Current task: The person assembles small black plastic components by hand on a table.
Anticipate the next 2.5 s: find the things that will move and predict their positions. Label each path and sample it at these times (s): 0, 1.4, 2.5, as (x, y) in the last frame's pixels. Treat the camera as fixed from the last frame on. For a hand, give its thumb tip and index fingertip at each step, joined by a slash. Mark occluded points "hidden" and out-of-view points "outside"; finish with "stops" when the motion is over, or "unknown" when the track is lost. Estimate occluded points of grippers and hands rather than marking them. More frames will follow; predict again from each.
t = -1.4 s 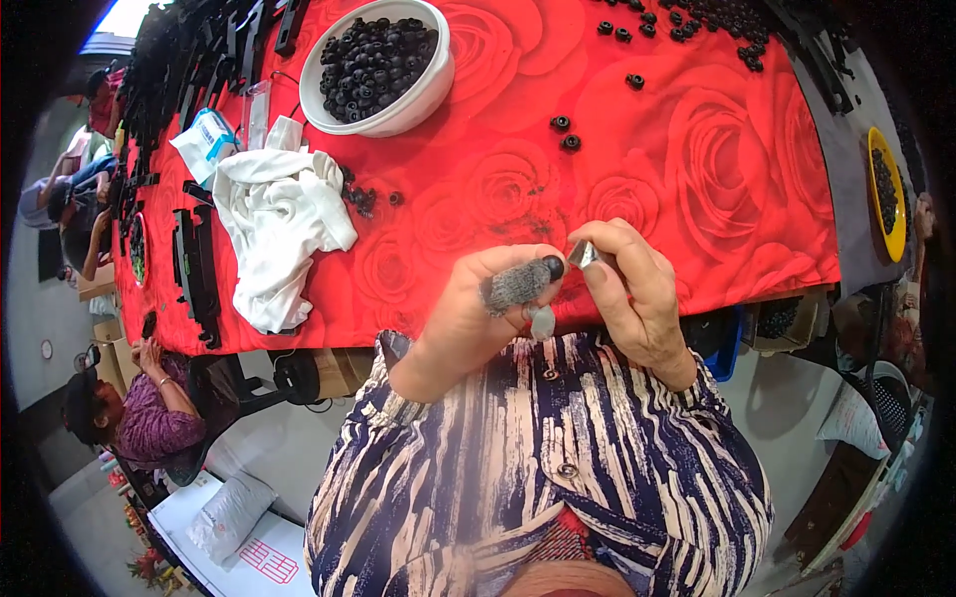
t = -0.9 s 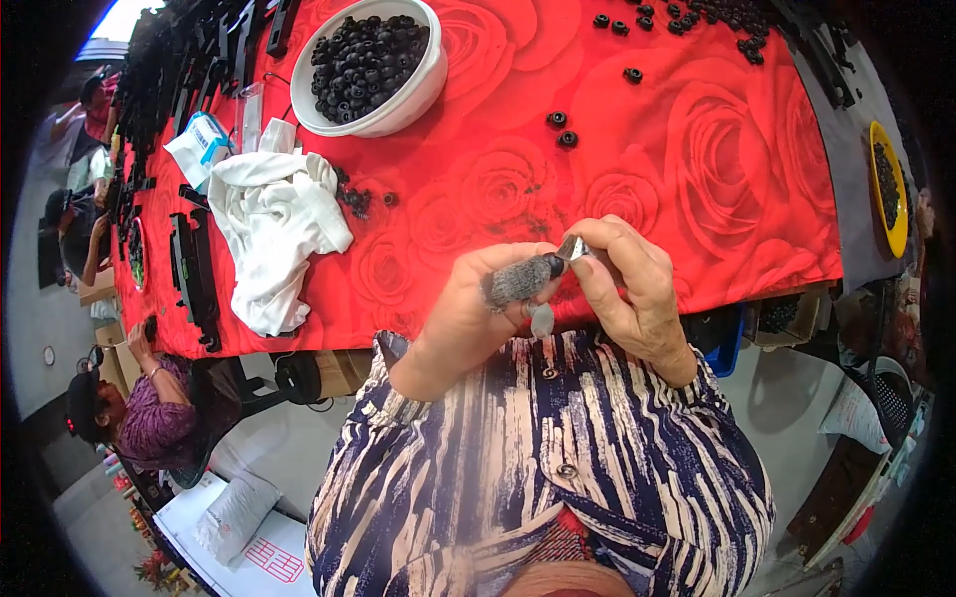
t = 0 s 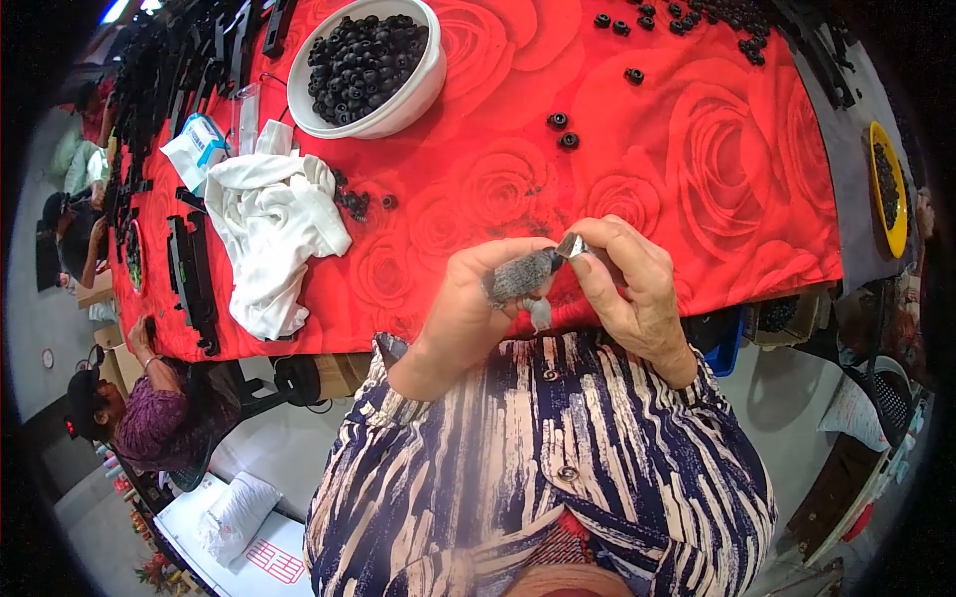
small metal trimming blade: (572, 245) (593, 320) (609, 259)
small round black plastic component: (553, 258) (557, 314) hidden
left hand: (527, 267)/(551, 243) (533, 302)/(558, 297) (319, 76)/(312, 47)
right hand: (578, 259)/(577, 237) (552, 325)/(549, 290) (589, 243)/(602, 235)

